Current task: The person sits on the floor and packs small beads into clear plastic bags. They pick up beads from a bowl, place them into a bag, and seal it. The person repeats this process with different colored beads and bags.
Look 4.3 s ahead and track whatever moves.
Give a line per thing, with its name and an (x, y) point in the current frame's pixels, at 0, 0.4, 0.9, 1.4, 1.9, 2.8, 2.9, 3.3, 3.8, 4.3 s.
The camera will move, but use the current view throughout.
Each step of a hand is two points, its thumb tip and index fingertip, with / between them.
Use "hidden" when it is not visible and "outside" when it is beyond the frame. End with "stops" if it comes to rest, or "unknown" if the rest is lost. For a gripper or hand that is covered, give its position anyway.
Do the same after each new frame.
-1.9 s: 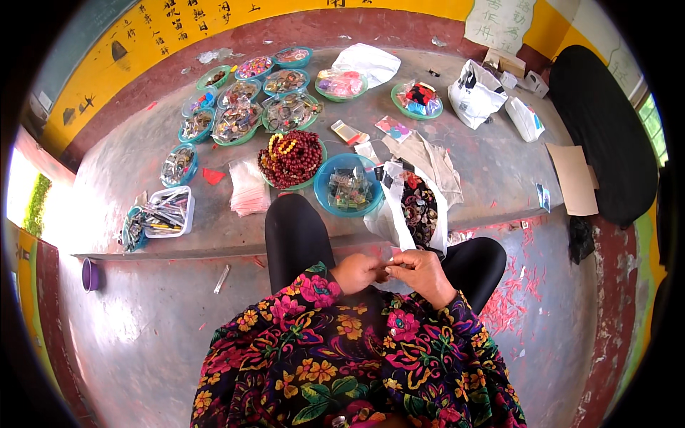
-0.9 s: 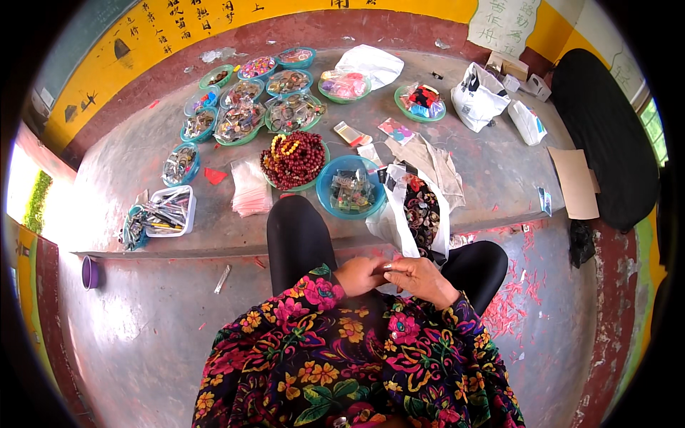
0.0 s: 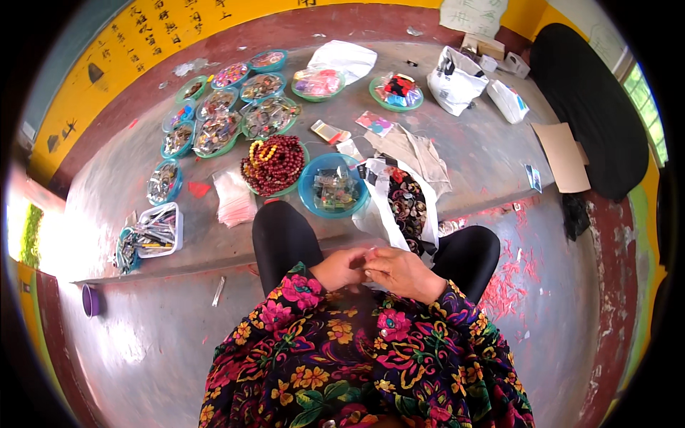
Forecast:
small clear plastic bag with pink strip: (366, 260) (361, 260) (354, 252) (344, 258) (347, 257) (351, 256) (351, 256) (351, 246) (374, 225) (374, 222)
brown cord bracelet with green bead: hidden hidden hidden hidden hidden (428, 192) (427, 194) (419, 202) (404, 217) (412, 220)
left hand: (368, 277)/(379, 259) (362, 272)/(373, 253) (353, 263)/(361, 247) (343, 270)/(350, 255) (348, 270)/(356, 255) (350, 269)/(358, 257) (350, 269)/(358, 257) (348, 249)/(362, 247) (371, 230)/(385, 227) (371, 225)/(381, 226)
right hand: (372, 272)/(372, 270) (374, 265)/(373, 261) (404, 219)/(401, 210) (404, 212)/(408, 210) (410, 196)/(410, 194) (434, 183)/(431, 181) (435, 184)/(432, 182) (439, 180)/(432, 179) (439, 183)/(429, 184) (435, 196)/(422, 198)

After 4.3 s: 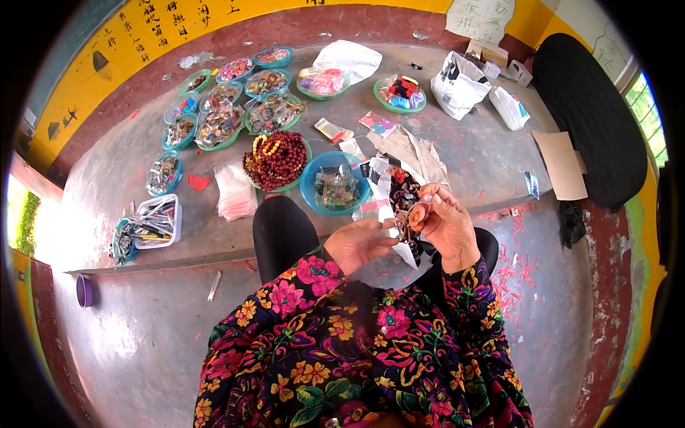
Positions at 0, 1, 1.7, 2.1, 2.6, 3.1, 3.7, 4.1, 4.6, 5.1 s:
small clear plastic bag with pink strip: (377, 219) (339, 214) (370, 244) (369, 249) (360, 237) (368, 243) (373, 247) stops
brown cord bracelet with green bead: (416, 217) (423, 211) (392, 244) (384, 257) (405, 239) (395, 228) (384, 238) (392, 230) (409, 229) (386, 236)
left hand: (374, 222)/(384, 224) (333, 215)/(347, 221) (362, 245)/(375, 250) (365, 246)/(378, 243) (359, 239)/(366, 240) (372, 250)/(376, 251) stops
right hand: (439, 194)/(427, 197) (436, 192)/(429, 193) (384, 267)/(364, 220) (382, 269)/(373, 262) (403, 243)/(398, 234) (389, 234)/(392, 221) (387, 240)/(389, 229) (397, 231)/(400, 221) (411, 232)/(415, 220) (394, 243)/(394, 233)

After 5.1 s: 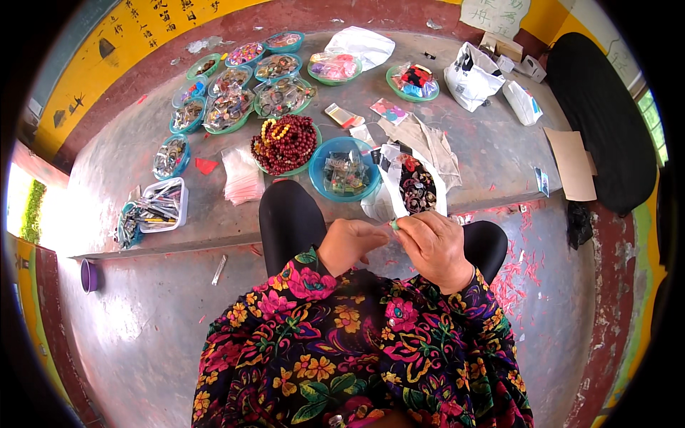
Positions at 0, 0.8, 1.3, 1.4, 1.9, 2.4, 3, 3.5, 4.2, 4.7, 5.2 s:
brown cord bracelet with green bead: (395, 225) (409, 224) (392, 235) (390, 235) (391, 242) (393, 231) (395, 234) (394, 229) (394, 232) (388, 237) (390, 239)
right hand: (403, 232)/(404, 222) (410, 229)/(408, 216) (401, 233)/(400, 230) (400, 234)/(398, 231) (398, 238)/(393, 234) (405, 230)/(403, 210) (407, 228)/(397, 208) (401, 228)/(398, 208) (403, 227)/(396, 212) (393, 239)/(383, 223) (402, 231)/(403, 224)

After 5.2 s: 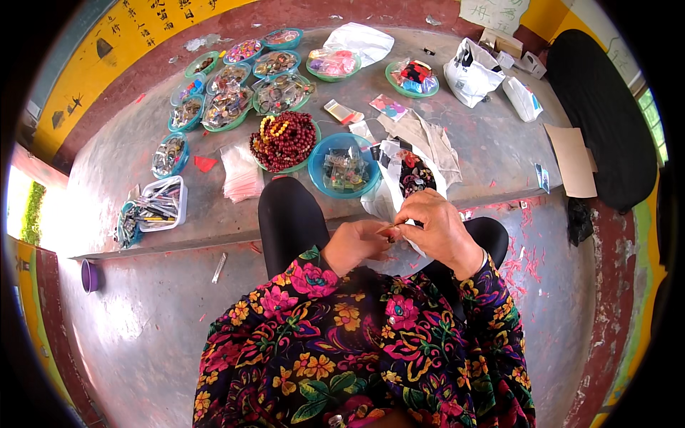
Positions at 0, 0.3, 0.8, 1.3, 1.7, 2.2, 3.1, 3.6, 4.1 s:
left hand: (387, 244)/(393, 232) (386, 247)/(392, 233) (372, 223)/(386, 222) (375, 224)/(393, 227) (370, 220)/(389, 220) (376, 225)/(393, 226) (374, 224)/(392, 225) stops
right hand: (403, 227)/(403, 221) (401, 231)/(399, 229) (404, 228)/(399, 224) (396, 236)/(394, 234) (396, 233)/(395, 221) (407, 242)/(402, 239) (399, 235)/(398, 230) (398, 230)/(390, 221) (395, 237)/(377, 217)

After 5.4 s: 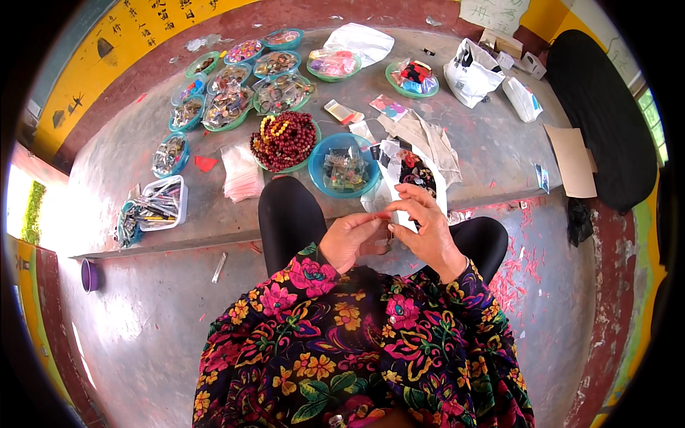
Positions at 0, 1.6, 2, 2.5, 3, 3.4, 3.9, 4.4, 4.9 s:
small clear plastic bag with pink strip: (382, 230) (383, 239) (382, 238) (382, 239) (382, 238) (381, 230) (376, 228) (378, 225) (401, 209)
brown cord bracelet with green bead: (383, 242) (383, 253) (382, 253) (382, 254) (382, 253) (382, 248) (377, 241) (380, 234) (398, 217)
left hand: (375, 219)/(389, 217) (374, 216)/(393, 223) (375, 215)/(393, 223) (372, 216)/(392, 221) (375, 219)/(393, 221) (383, 232)/(394, 217) (377, 223)/(386, 217) (381, 217)/(388, 215) (384, 234)/(386, 233)
right hand: (395, 226)/(394, 212) (391, 242)/(384, 229) (391, 242)/(383, 231) (391, 239)/(382, 228) (388, 237)/(387, 231) (384, 224)/(387, 209) (390, 218)/(390, 219) (392, 215)/(391, 219) (413, 202)/(409, 206)

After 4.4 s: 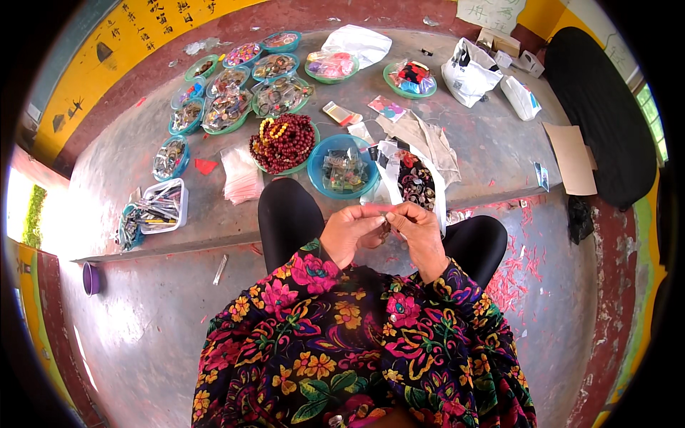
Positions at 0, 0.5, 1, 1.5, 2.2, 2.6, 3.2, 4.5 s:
small clear plastic bag with pink strip: (376, 225) (398, 208) (384, 217) (378, 222) (382, 224) (383, 225) (383, 228) (378, 225)
brown cord bracelet with green bead: (378, 234) (396, 217) (386, 227) (381, 230) (381, 236) (382, 238) (383, 243) (379, 230)
left hand: (379, 217)/(386, 215) (382, 234)/(384, 233) (382, 212)/(389, 207) (378, 216)/(385, 211) (371, 208)/(385, 211) (373, 209)/(386, 212) (377, 216)/(382, 214) (373, 218)/(382, 213)
right hand: (390, 215)/(389, 219) (410, 202)/(407, 205) (397, 212)/(395, 213) (391, 218)/(390, 216) (394, 215)/(391, 213) (392, 219)/(392, 217) (394, 217)/(391, 217) (394, 217)/(394, 210)

